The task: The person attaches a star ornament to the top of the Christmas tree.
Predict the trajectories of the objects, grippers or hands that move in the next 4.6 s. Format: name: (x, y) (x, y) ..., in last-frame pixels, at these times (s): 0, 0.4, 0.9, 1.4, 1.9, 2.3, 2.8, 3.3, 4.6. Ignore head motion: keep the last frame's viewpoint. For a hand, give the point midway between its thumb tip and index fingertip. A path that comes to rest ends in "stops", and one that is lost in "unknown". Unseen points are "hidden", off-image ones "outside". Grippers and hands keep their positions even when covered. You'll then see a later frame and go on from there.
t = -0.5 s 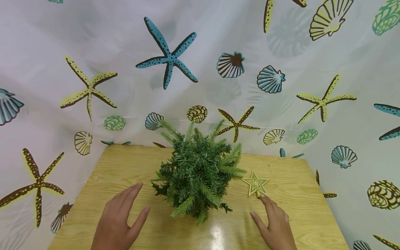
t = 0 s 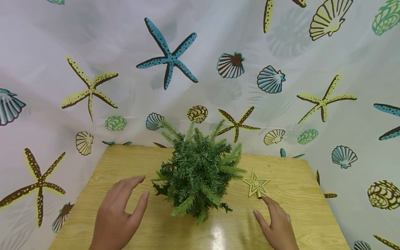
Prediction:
left hand: (143, 178) (154, 165) (174, 151) (188, 142) (198, 141) (198, 144) (196, 148) (195, 150) unknown
right hand: (241, 194) (242, 194) (242, 193) (244, 192) (244, 188) (247, 184) (244, 183) (243, 186) (246, 188)

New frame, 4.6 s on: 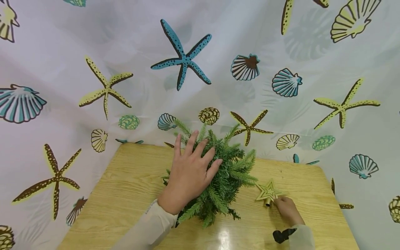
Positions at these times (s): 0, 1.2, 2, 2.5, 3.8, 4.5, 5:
gold star ornament: (269, 192) (283, 163) (282, 138) (269, 130) (226, 124) (225, 127) (226, 129)
right hand: (256, 193) (266, 170) (265, 150) (254, 144) (219, 138) (218, 141) (218, 142)

